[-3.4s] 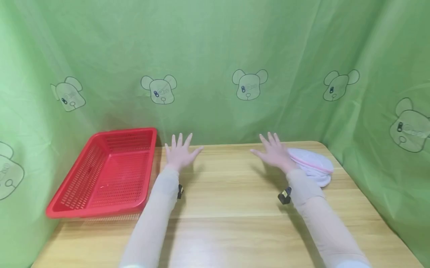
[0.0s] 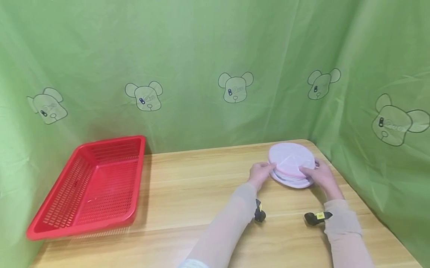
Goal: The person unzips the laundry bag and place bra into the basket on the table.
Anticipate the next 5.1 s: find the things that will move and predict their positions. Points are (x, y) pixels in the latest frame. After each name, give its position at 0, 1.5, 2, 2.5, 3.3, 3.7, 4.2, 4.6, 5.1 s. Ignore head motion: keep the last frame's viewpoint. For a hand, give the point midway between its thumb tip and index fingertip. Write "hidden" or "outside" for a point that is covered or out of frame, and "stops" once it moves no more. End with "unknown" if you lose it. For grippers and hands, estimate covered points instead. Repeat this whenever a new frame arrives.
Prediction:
round white mesh laundry bag with pink zipper: (292, 164) (254, 165) (239, 169) (224, 175) (206, 182) stops
left hand: (282, 164) (249, 170) (232, 174) (217, 175) (198, 182) (197, 180) (198, 183) (202, 191) (205, 192)

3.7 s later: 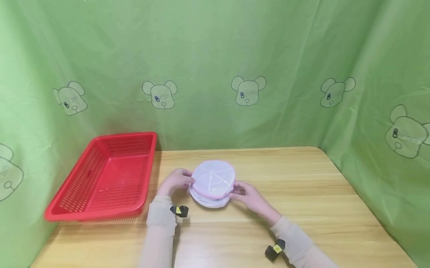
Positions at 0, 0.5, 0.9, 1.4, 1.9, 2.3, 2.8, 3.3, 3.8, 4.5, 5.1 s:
left hand: (205, 178) (206, 182) (209, 189) (212, 191) (212, 189) (211, 189) (211, 192) stops
right hand: (239, 189) (239, 192) (239, 196) (241, 195) (243, 192) (243, 195) (244, 195) (245, 192) (249, 189) (251, 183) (251, 183)

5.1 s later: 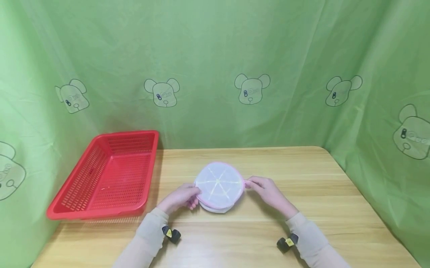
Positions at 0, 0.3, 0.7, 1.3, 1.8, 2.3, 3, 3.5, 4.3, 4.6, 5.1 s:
right hand: (254, 183) (254, 185) (254, 188) (251, 193) (246, 198) (243, 201) (242, 204) (243, 202) (247, 199) (249, 197) (251, 195)

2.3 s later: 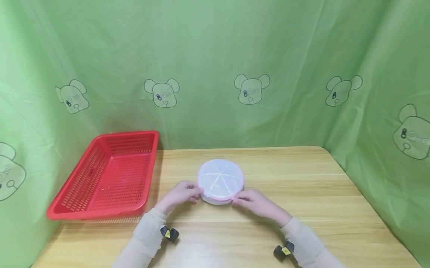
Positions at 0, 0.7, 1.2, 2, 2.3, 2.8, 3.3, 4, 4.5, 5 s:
right hand: (243, 202) (242, 204) (243, 202) (247, 199) (249, 197) (251, 195) (252, 193) (252, 195) (247, 200) (243, 203)

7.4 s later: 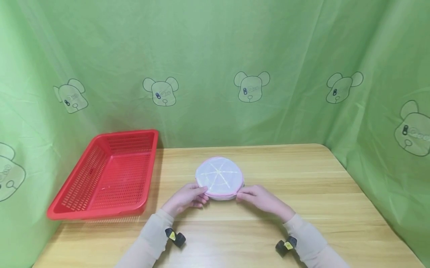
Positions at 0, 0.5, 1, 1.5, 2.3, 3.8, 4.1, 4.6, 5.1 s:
right hand: (247, 197) (250, 193) (254, 189) (255, 187) (254, 191) (239, 201) stops

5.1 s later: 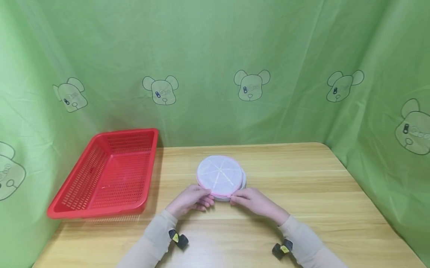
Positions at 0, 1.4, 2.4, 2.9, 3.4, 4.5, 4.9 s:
right hand: (241, 200) (247, 196) (252, 191) (254, 188) (252, 191) (242, 199) (238, 199)

